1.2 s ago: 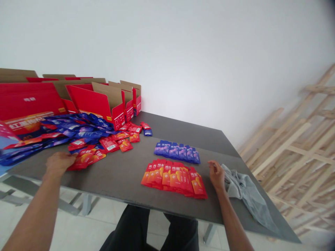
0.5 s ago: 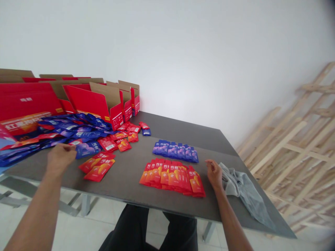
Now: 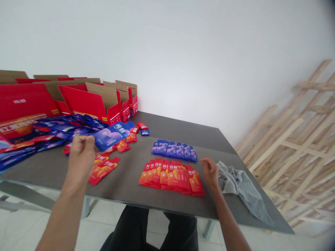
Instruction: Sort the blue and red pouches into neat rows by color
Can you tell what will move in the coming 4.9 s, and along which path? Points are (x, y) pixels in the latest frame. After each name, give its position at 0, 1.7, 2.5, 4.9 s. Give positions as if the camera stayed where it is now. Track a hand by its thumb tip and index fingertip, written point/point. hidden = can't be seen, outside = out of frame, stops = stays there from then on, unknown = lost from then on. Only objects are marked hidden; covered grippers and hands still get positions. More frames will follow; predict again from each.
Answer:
blue pouch: (111, 135) (168, 152) (168, 152) hidden
left hand: (93, 137)/(92, 140) (162, 148)/(164, 152) (163, 150)/(167, 150) (168, 138)/(171, 138)
right hand: (203, 161)/(200, 163) (170, 147)/(174, 149) (172, 146)/(174, 147) unknown

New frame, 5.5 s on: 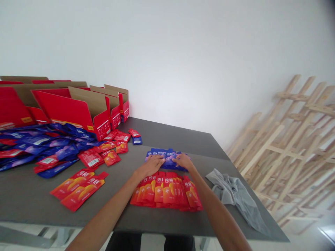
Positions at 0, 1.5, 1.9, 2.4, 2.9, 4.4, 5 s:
blue pouch: hidden (84, 159) (176, 166) (180, 158) (179, 161) hidden hidden
blue pouch: hidden hidden hidden hidden hidden (104, 150) (169, 157)
left hand: (164, 161)/(166, 161) (105, 162)/(77, 152) (178, 179)/(168, 153) (174, 164)/(173, 161) (174, 165)/(173, 165) (109, 151)/(108, 161) (165, 158)/(159, 169)
right hand: (173, 160)/(176, 164) (189, 169)/(186, 172) (176, 170)/(179, 179) (184, 158)/(186, 163) (182, 160)/(183, 163) (181, 163)/(179, 167) (170, 157)/(173, 165)

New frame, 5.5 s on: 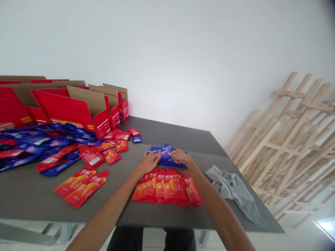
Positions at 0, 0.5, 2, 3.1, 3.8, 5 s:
blue pouch: hidden hidden (93, 144) (173, 156) (173, 158) hidden
left hand: (160, 156)/(163, 155) (160, 157)/(163, 156) (93, 140)/(90, 146) (170, 156)/(170, 159) (169, 158)/(170, 157) (89, 139)/(90, 143)
right hand: (168, 154)/(171, 160) (168, 156)/(171, 157) (182, 158)/(181, 164) unknown

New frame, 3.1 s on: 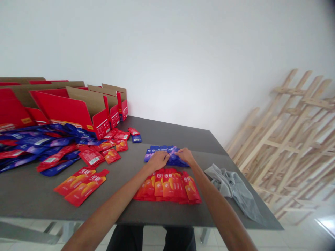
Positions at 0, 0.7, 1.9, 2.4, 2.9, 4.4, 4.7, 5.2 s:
blue pouch: hidden hidden (94, 142) (135, 135) (177, 170) (168, 157) (168, 158) hidden
left hand: (169, 156)/(170, 159) (168, 157)/(170, 156) (89, 139)/(90, 143) (125, 134)/(121, 137) (167, 170)/(163, 176) (161, 157)/(167, 156) (161, 156)/(167, 155) (147, 157)/(152, 155)

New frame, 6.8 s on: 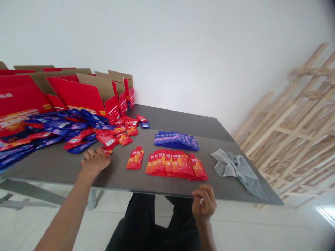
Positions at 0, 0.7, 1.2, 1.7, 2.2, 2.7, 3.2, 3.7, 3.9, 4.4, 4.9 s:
red and orange pouch: (102, 154) (123, 154) (124, 157) stops
red pouch with barcode: (107, 140) (107, 140) (107, 140) (107, 140) (109, 141) (113, 141) (108, 149) (107, 164) (107, 159) (113, 157) (118, 154)
left hand: (108, 155)/(100, 152) (124, 152)/(120, 147) (127, 150)/(124, 148) (129, 151)/(125, 150) (104, 139)/(103, 136) (120, 143)/(114, 133) (112, 148)/(111, 143) (104, 163)/(102, 162) (105, 160)/(103, 159) (112, 164)/(112, 157) (117, 161)/(119, 155)
right hand: (199, 191)/(193, 196) (178, 200)/(171, 207) (126, 178)/(128, 163) (128, 179)/(131, 165) (128, 179)/(130, 165) (129, 178)/(130, 165) (129, 178)/(130, 166) (127, 179)/(128, 167) (124, 176)/(127, 162) stops

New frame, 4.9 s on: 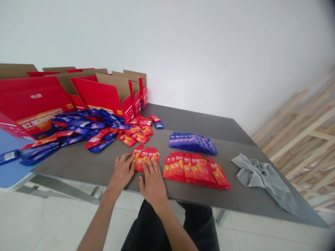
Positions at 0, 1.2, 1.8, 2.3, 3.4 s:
red and orange pouch: (133, 130) (136, 130) (109, 145) (124, 152) (130, 153)
left hand: (133, 161)/(135, 155) (133, 136)/(139, 132) (111, 149)/(117, 141) (123, 154)/(120, 147) (129, 154)/(123, 151)

